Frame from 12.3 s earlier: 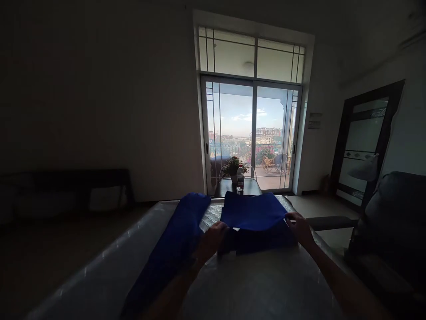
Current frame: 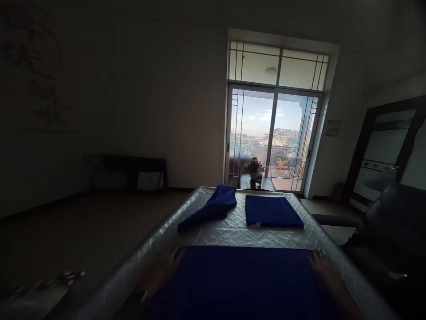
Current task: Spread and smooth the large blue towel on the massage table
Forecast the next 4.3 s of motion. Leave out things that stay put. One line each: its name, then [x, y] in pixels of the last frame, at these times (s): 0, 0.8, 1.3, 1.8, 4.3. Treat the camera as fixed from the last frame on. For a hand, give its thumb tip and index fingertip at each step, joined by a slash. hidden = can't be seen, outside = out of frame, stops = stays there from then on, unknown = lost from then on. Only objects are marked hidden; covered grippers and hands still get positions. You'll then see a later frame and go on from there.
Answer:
left hand: [180, 255]/[181, 245] [227, 263]/[226, 250] [168, 267]/[181, 253] [188, 253]/[189, 242] [180, 246]/[183, 248]
right hand: [314, 263]/[311, 256] [276, 266]/[274, 252] [314, 269]/[310, 257] [315, 263]/[307, 253] [319, 254]/[312, 255]

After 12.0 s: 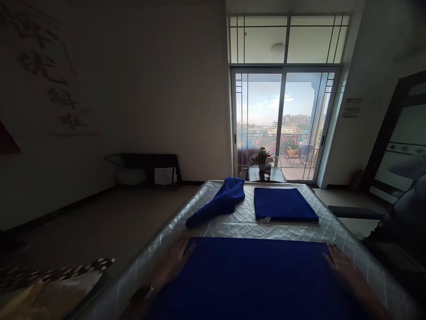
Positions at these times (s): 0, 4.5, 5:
large blue towel: [257, 278] [255, 263] [255, 266]

